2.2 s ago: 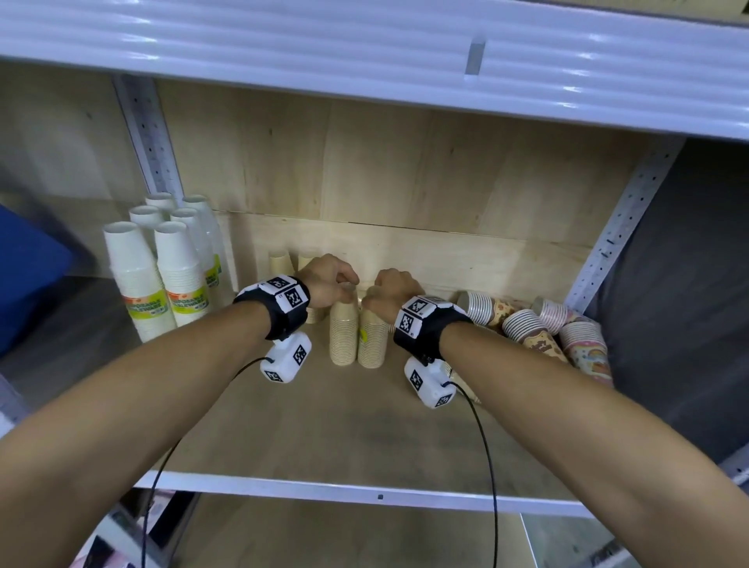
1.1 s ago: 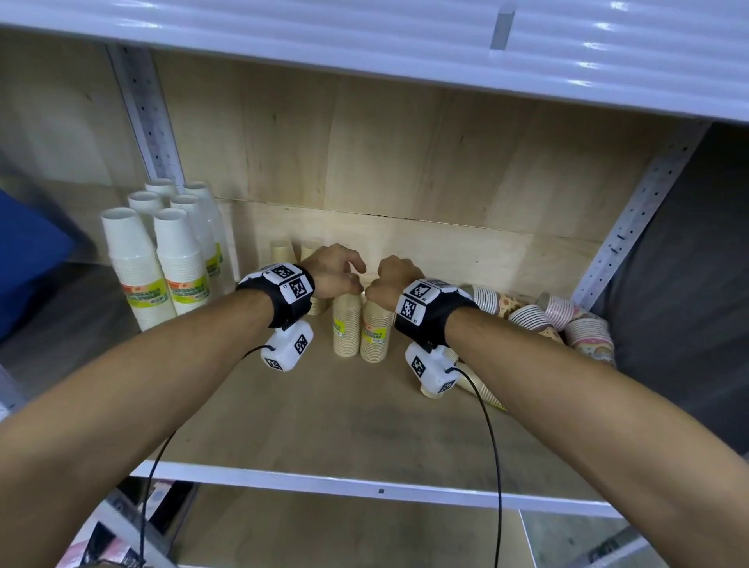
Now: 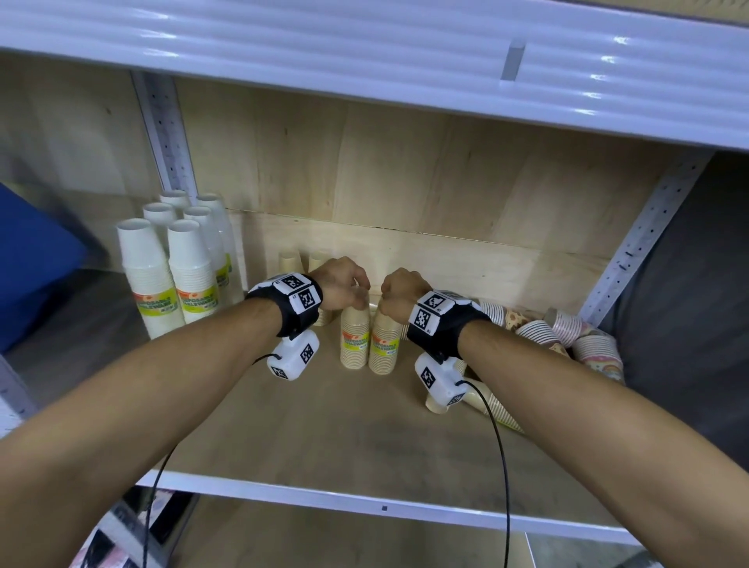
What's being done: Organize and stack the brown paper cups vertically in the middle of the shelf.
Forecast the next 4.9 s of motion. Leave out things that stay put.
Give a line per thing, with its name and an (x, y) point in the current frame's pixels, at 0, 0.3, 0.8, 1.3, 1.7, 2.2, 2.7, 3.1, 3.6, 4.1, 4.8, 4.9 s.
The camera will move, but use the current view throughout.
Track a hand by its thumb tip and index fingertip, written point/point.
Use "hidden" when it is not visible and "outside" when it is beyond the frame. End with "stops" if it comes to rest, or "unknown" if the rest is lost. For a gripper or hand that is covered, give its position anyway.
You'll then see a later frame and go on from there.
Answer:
brown paper cup stack: (355, 337) (342, 333) (290, 309) (279, 305) (286, 299) stops
brown paper cup stack: (384, 342) (373, 332) (320, 310) (304, 301) (317, 296) stops
brown paper cup stack: (437, 403) (437, 403) (437, 403) (437, 403) (437, 403) (437, 403) (437, 403) (459, 372) (464, 365) (440, 355) (405, 361) (405, 363)
brown paper cup stack: (494, 406) (494, 406) (494, 406) (494, 406) (494, 406) (494, 406) (494, 406) (496, 402) (496, 403) (495, 375) (435, 362) (435, 363)
left hand: (367, 302)/(368, 290) (352, 296)/(357, 282) (298, 278)/(309, 266) (284, 275)/(297, 275) (290, 258)/(297, 242) (391, 286)/(389, 269) (451, 378)/(445, 360) (458, 401)/(448, 362) (445, 394)/(446, 357) (428, 326)/(434, 313) (417, 320)/(423, 304) (421, 319)/(420, 302)
right hand: (386, 307)/(387, 301) (377, 298)/(379, 289) (336, 285)/(337, 285) (314, 280)/(313, 274) (312, 270)/(325, 253) (421, 291)/(425, 273) (482, 389)/(490, 365) (485, 408)/(487, 377) (484, 414)/(486, 381) (473, 367)/(489, 337) (427, 359)/(442, 329) (425, 353)/(441, 325)

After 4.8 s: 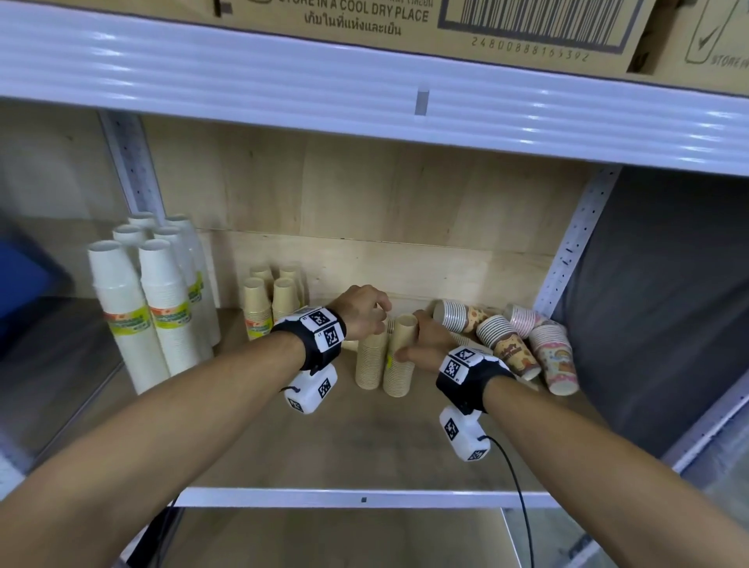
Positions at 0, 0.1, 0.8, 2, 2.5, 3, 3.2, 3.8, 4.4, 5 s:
brown paper cup stack: (371, 355) (371, 357) (372, 357) (376, 358) (376, 359) (376, 360) (376, 359) (308, 351) (244, 335) (241, 334)
brown paper cup stack: (400, 356) (400, 357) (401, 358) (405, 361) (406, 362) (406, 363) (406, 362) (341, 351) (276, 336) (272, 331)
left hand: (384, 321)/(389, 306) (388, 320)/(386, 305) (392, 315)/(385, 299) (395, 317)/(392, 303) (395, 320)/(390, 306) (391, 318)/(395, 308) (388, 318)/(391, 308) (317, 313)/(324, 305) (258, 300)/(256, 291) (251, 287)/(253, 283)
right hand: (396, 357)/(408, 329) (394, 352)/(407, 325) (401, 324)/(409, 313) (404, 322)/(406, 310) (406, 323)/(411, 321) (405, 325)/(410, 321) (404, 325)/(408, 320) (338, 314)/(347, 307) (278, 310)/(283, 301) (266, 303)/(278, 294)

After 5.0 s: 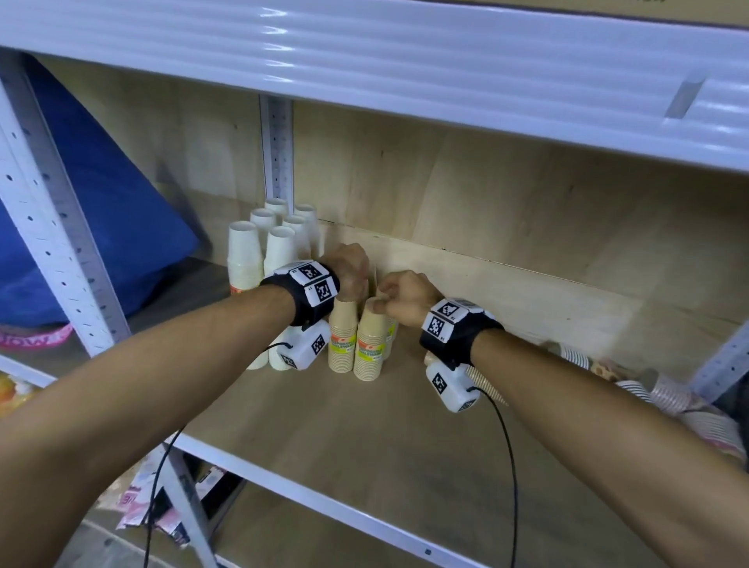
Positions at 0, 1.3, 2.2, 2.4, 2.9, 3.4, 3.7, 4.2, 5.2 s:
brown paper cup stack: (342, 336) (356, 307) stops
brown paper cup stack: (371, 340) (380, 308) stops
brown paper cup stack: hidden (482, 364) (482, 364) (479, 356) (453, 357) (454, 370) (455, 373) (452, 372) (450, 370)
brown paper cup stack: hidden (460, 345) (474, 334) (488, 321) (481, 355) (473, 366) (477, 370) stops
left hand: (357, 286)/(358, 282) (445, 374)/(450, 355) (447, 361)/(454, 342) (453, 346)/(462, 330) (447, 333)/(457, 317) (459, 336)/(467, 319) (474, 331)/(473, 313) (470, 329)/(472, 314) (468, 330)/(472, 319)
right hand: (368, 306)/(380, 299) (471, 356)/(473, 341) (476, 355)/(479, 329) (487, 345)/(497, 317) (469, 374)/(486, 348) (459, 385)/(470, 357) (478, 348)/(493, 330) (482, 338)/(486, 335) (482, 338)/(487, 336)

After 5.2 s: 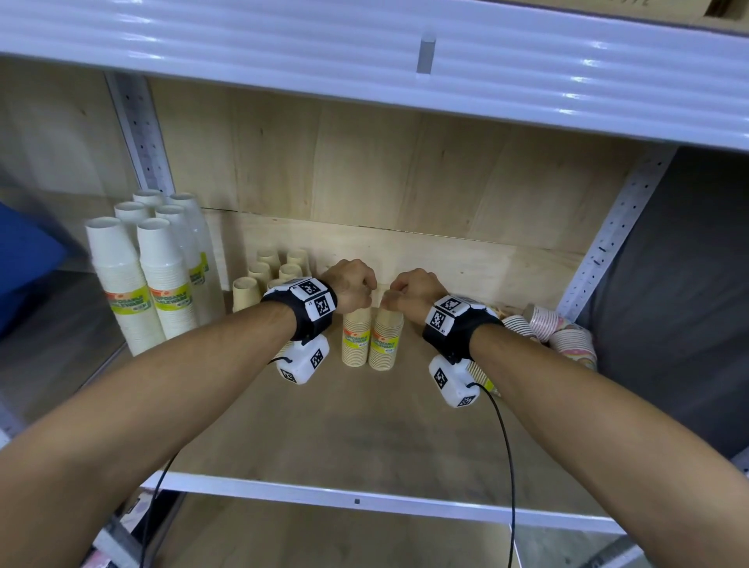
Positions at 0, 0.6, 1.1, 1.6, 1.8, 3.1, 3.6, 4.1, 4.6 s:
brown paper cup stack: (356, 335) (339, 345) (260, 348) (223, 349) (223, 351) hidden (246, 315) stops
brown paper cup stack: (385, 337) (377, 345) (302, 351) (270, 347) (269, 349) (270, 315) stops
brown paper cup stack: (462, 338) (462, 338) (462, 338) (462, 338) (462, 338) (462, 338) (475, 343) (477, 345) (472, 340)
left hand: (370, 296)/(374, 286) (342, 307)/(352, 299) (266, 308)/(276, 300) (233, 311)/(249, 298) (235, 309)/(248, 296) (437, 299)/(448, 284) (454, 335)/(467, 317) (452, 345)/(469, 325) (442, 347)/(461, 322)
right hand: (383, 301)/(388, 298) (372, 315)/(379, 303) (298, 315)/(298, 305) (267, 318)/(270, 308) (264, 316)/(271, 305) (490, 347)/(502, 332) (502, 388)/(515, 361) (503, 403)/(514, 373) (511, 400)/(515, 368)

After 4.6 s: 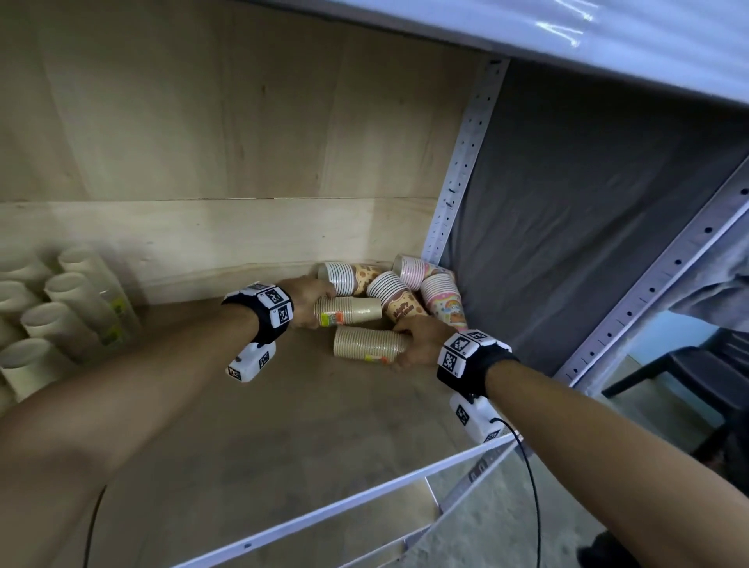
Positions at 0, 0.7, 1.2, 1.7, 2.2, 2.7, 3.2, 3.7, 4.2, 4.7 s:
brown paper cup stack: (348, 310) (294, 307) (291, 319) (290, 333) (290, 334) (275, 349) (156, 453) outside outside outside
brown paper cup stack: (371, 345) (329, 328) (325, 325) (325, 330) (326, 330) (314, 340) (238, 410) (28, 512) (0, 502) (13, 478)
left hand: (317, 325)/(333, 292) (295, 335)/(290, 300) (300, 341)/(291, 302) (311, 285)/(307, 270) (305, 285)/(307, 268) (279, 298)/(291, 277) (144, 359)/(164, 342) outside outside outside
right hand: (395, 363)/(394, 327) (329, 312)/(332, 283) (321, 290)/(327, 271) (328, 284)/(321, 274) (330, 286)/(328, 274) (303, 300)/(311, 283) (199, 359)/(225, 325) outside/(11, 401) outside (1, 380)/(30, 346)

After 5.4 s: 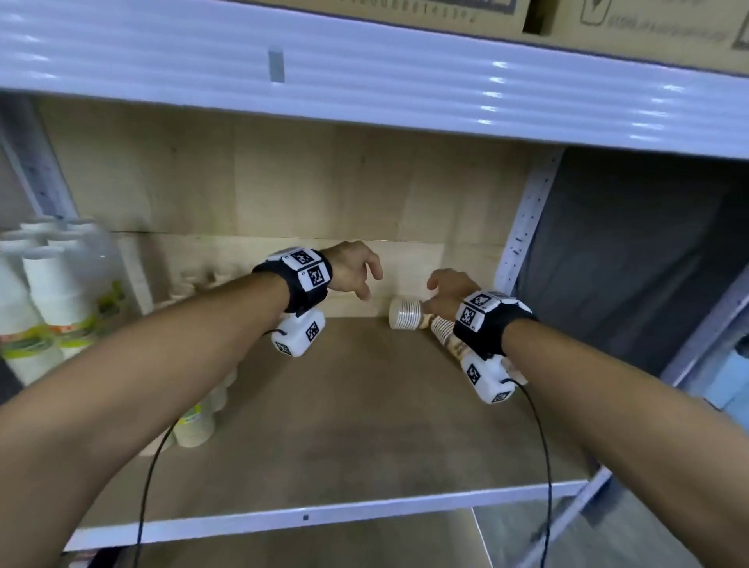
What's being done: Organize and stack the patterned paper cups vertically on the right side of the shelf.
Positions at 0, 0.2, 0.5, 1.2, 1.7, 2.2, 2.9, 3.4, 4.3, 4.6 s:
brown patterned paper cup stack: (448, 335) (448, 335) (448, 335) (485, 341) (485, 338) (448, 324) (349, 325) (303, 324) (290, 339) (290, 339)
pink patterned paper cup stack: hidden hidden (505, 341) (507, 338) (508, 335) (497, 332) (388, 334) (341, 328) (328, 331) (328, 331)
left hand: (371, 297)/(379, 278) (412, 316)/(426, 295) (451, 338)/(469, 312) (466, 364)/(490, 345) (464, 363)/(491, 343) (460, 335)/(459, 302) (359, 321)/(355, 293) (314, 314)/(306, 290) (310, 305)/(305, 273) (367, 294)/(363, 264)
right hand: (423, 307)/(432, 290) (468, 318)/(483, 297) (496, 343)/(511, 326) (501, 360)/(523, 342) (511, 354)/(526, 345) (499, 321)/(512, 312) (383, 314)/(392, 303) (339, 310)/(341, 299) (341, 310)/(347, 287) (416, 308)/(421, 278)

